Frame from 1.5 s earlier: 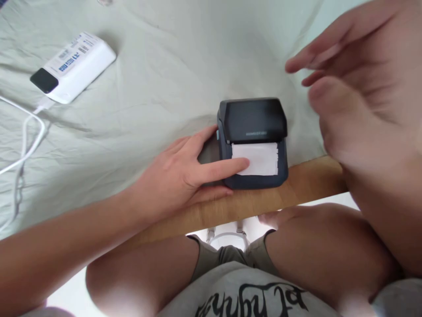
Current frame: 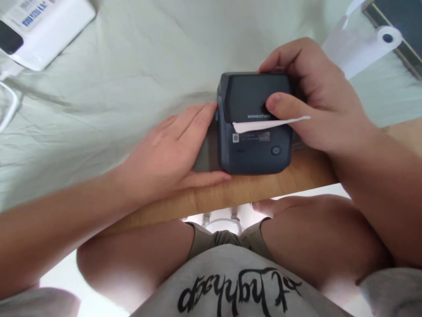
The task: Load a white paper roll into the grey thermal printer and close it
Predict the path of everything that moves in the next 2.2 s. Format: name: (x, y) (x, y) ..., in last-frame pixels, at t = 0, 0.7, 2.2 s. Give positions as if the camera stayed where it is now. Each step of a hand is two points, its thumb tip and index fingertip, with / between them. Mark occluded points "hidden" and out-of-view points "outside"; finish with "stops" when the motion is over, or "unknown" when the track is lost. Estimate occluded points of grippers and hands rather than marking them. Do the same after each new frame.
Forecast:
right hand: (254, 106)/(257, 88) (251, 105)/(251, 86) (285, 70)/(255, 82)

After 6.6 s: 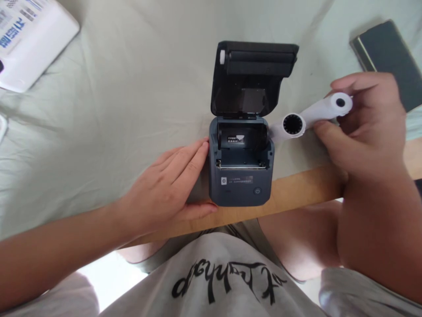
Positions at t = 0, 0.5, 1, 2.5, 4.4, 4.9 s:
grey thermal printer with hinged lid: (242, 148) (242, 148) (242, 148) (243, 159) hidden (242, 153)
white paper roll with narrow core: (325, 109) hidden hidden (245, 186) (245, 186) (243, 152)
left hand: (219, 212)/(218, 136) (218, 212)/(215, 137) (218, 215)/(218, 137) (214, 205)/(236, 193) (207, 204)/(216, 139) (206, 201)/(217, 142)

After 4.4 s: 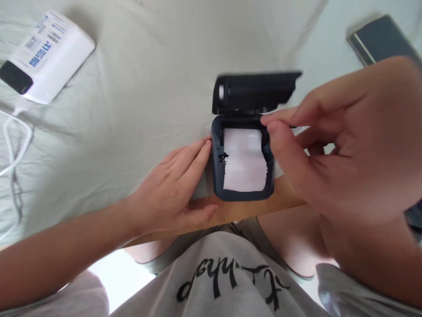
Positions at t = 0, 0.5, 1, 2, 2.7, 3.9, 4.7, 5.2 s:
white paper roll with wide black core: (290, 123) (290, 123) (290, 123) (290, 123) (290, 136) (295, 141) (280, 131) (250, 128)
white paper roll with narrow core: (244, 150) (246, 149) (264, 137) (327, 94) stops

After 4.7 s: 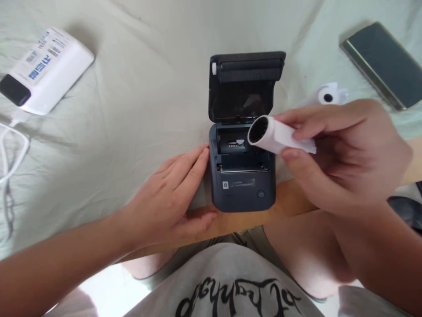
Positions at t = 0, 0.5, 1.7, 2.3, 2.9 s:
grey thermal printer with hinged lid: (243, 157) (243, 157) (244, 163) stops
white paper roll with wide black core: (278, 137) (248, 134) (249, 187) stops
left hand: (213, 210)/(216, 146) (210, 208)/(217, 145) (208, 203)/(234, 194) (209, 205)/(219, 147) (204, 212)/(217, 149)
right hand: (278, 149)/(288, 144) (254, 136)/(248, 148) (281, 138)/(268, 91) (245, 156)/(230, 127) (248, 163)/(241, 114)

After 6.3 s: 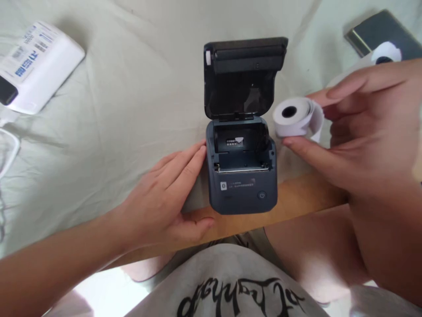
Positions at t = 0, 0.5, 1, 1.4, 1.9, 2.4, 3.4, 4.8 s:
grey thermal printer with hinged lid: (242, 154) (242, 154) (242, 154) (245, 154) (243, 162) (242, 164) (242, 163) (243, 155)
white paper roll with narrow core: (295, 119) (251, 132) (246, 157) (247, 190) (247, 190) (247, 190) (247, 190) (320, 122)
left hand: (203, 212)/(214, 140) (205, 216)/(213, 143) (210, 217)/(216, 147) (204, 207)/(234, 198) (203, 208)/(233, 201) (206, 215)/(211, 142) (204, 211)/(215, 143) (207, 206)/(215, 145)
right hand: (275, 144)/(305, 109) (250, 135)/(253, 145) (254, 175)/(255, 166) (271, 138)/(263, 121) (259, 148)/(258, 126) (250, 157)/(251, 130) (252, 170)/(245, 114) (274, 134)/(288, 125)

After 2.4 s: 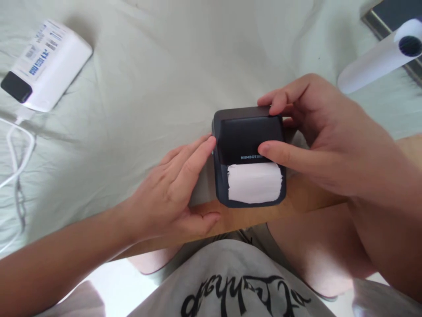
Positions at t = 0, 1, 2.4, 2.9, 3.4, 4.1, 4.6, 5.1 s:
grey thermal printer with hinged lid: (249, 156) (248, 156) (250, 147) stops
white paper roll with wide black core: (381, 58) (381, 58) (381, 58) (381, 58) (352, 82) (361, 85) hidden hidden
white paper roll with narrow core: (255, 182) (255, 182) (334, 109) (306, 107) (306, 107) (306, 107) (306, 107) hidden
left hand: (213, 208)/(218, 132) (210, 205)/(221, 135) (213, 199)/(221, 137) (213, 202)/(221, 138) (209, 200)/(222, 136) (210, 199)/(223, 136) (209, 201)/(221, 136) (212, 206)/(220, 138)
right hand: (258, 148)/(259, 120) (259, 162)/(252, 104) (283, 122)/(298, 116) unknown

